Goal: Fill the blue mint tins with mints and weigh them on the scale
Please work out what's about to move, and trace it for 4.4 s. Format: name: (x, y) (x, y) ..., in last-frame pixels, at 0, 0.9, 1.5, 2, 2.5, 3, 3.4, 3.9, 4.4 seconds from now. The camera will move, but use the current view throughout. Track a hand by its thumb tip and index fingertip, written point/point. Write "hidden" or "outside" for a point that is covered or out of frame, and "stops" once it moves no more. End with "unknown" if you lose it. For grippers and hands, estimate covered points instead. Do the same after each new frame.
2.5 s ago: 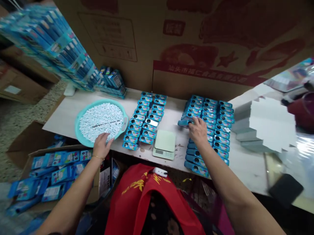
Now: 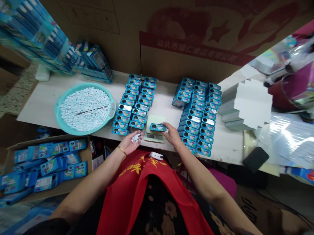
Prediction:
blue mint tin: (158, 128) (158, 134) (133, 131) stops
blue mint tin: (180, 101) (180, 101) (180, 101) (178, 100) (156, 124) stops
handful of white mints: (136, 137) (147, 135) (128, 146) (130, 142) (138, 146) (136, 152) (136, 150) (140, 150) (141, 152)
left hand: (137, 133)/(139, 132) (149, 128)/(150, 129) (130, 142)/(130, 140) (132, 139)/(132, 136) (139, 141)/(141, 139) (139, 149)/(142, 144) (141, 152)/(143, 146) (144, 152)/(147, 146) (142, 148)/(146, 145)
right hand: (163, 131)/(161, 124) (166, 139)/(162, 130) (137, 137)/(134, 130) (182, 100)/(180, 99) (160, 127)/(157, 126) (141, 151)/(139, 150) (141, 152)/(140, 151) (146, 150)/(144, 150) (157, 124)/(154, 122)

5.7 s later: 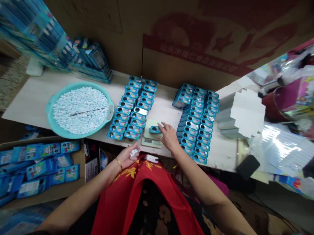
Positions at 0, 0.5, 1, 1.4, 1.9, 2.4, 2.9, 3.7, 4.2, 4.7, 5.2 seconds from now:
blue mint tin: (156, 130) (161, 90) stops
blue mint tin: (180, 102) (180, 102) (178, 103) (177, 106) (159, 132) stops
handful of white mints: (134, 153) (121, 157) (126, 157) (131, 157) (136, 151) (132, 162) (136, 160) (136, 158) (136, 161) (136, 158) (133, 161)
left hand: (136, 146)/(138, 149) (125, 147)/(126, 150) unknown
right hand: (157, 138)/(156, 127) (165, 91)/(165, 84) (182, 101)/(180, 100) (181, 107)/(177, 108) (150, 143)/(147, 140) (138, 160)/(135, 159) (154, 147)/(151, 145) (144, 152)/(140, 149) (141, 160)/(139, 159) (157, 135)/(153, 133) (137, 163)/(134, 161)

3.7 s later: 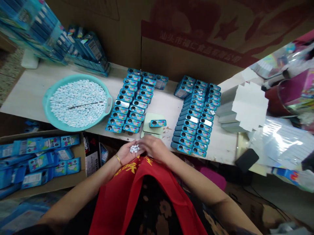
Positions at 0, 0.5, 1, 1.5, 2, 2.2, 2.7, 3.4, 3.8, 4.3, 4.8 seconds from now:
right hand: (143, 143)/(139, 140) (139, 151)/(138, 150) (155, 126)/(152, 124) (136, 154)/(133, 152) (138, 155)/(136, 155) (143, 151)/(139, 150) (158, 125)/(155, 123) (160, 133)/(156, 129) (149, 142)/(145, 138) (138, 155)/(137, 155) (157, 128)/(154, 127)

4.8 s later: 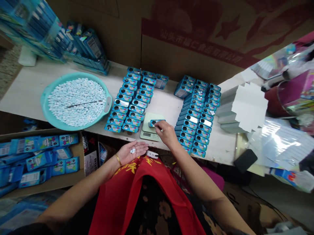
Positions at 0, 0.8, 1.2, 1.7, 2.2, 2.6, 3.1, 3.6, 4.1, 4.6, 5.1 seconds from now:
blue mint tin: (156, 123) (156, 123) (156, 123) (152, 129) (157, 133) (156, 125) (157, 125) (157, 125) (157, 125) (151, 132) (156, 133)
handful of white mints: (133, 151) (135, 149) (137, 149) (140, 138) (145, 135) (137, 141) (137, 143) (137, 145) (138, 147) (142, 135) (144, 135)
left hand: (137, 141)/(145, 143) (138, 144)/(141, 144) (138, 148)/(140, 143) (140, 130)/(144, 132) (145, 128)/(148, 129) (139, 138)/(142, 134) (143, 153)/(147, 144) (143, 156)/(147, 148) (140, 144)/(143, 141) (141, 127)/(143, 128) (144, 128)/(146, 129)
right hand: (156, 128)/(153, 127) (146, 150)/(142, 151) (158, 138)/(156, 135) (158, 133)/(155, 123) (162, 139)/(156, 130) (159, 128)/(159, 122) (141, 156)/(137, 150) (142, 155)/(140, 153) (160, 135)/(163, 125) (156, 138)/(152, 127) (159, 139)/(155, 129)

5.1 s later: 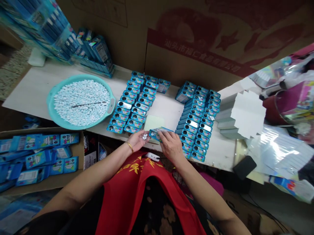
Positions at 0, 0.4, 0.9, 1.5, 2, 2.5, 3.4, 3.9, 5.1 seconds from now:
blue mint tin: (158, 135) (158, 128) (158, 128) (158, 128) (166, 106) (163, 90) stops
blue mint tin: (183, 97) (183, 97) (183, 97) (183, 97) (183, 97) (180, 93) (159, 124) stops
handful of white mints: (145, 137) (138, 140) (133, 147) (129, 144) (119, 137) (113, 144) (133, 143) hidden (138, 139)
left hand: (145, 130)/(147, 131) (140, 138)/(143, 135) (135, 146)/(137, 141) (131, 139)/(132, 136) (121, 135)/(121, 130) (117, 141)/(116, 136) (132, 135)/(136, 136) (132, 143)/(136, 145) (137, 134)/(142, 134)
right hand: (160, 141)/(156, 132) (161, 132)/(161, 125) (175, 135)/(175, 129) (166, 135)/(170, 125) (168, 111)/(168, 104) (179, 92)/(178, 89) (136, 144)/(135, 138) (133, 154)/(131, 153) (161, 131)/(160, 123)

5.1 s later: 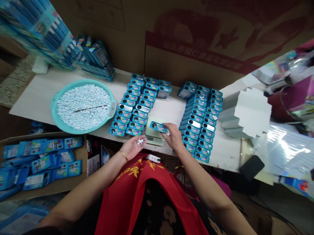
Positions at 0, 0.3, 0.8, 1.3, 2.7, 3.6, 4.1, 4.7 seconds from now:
blue mint tin: (159, 127) (159, 134) (162, 133) (160, 129) (159, 127) (160, 135) (161, 134) (161, 129)
handful of white mints: (140, 142) (148, 135) (148, 135) (140, 150) (140, 144) (149, 136) (148, 136) (143, 137)
left hand: (139, 136)/(144, 136) (147, 128)/(150, 130) (148, 130)/(151, 130) (142, 148)/(145, 143) (141, 138)/(144, 138) (150, 131)/(151, 131) (150, 130)/(151, 130) (144, 132)/(147, 132)
right hand: (163, 133)/(162, 125) (161, 139)/(156, 133) (167, 138)/(165, 130) (155, 145)/(153, 137) (162, 133)/(163, 124) (164, 142)/(159, 134) (165, 142)/(161, 132) (163, 134)/(164, 127)

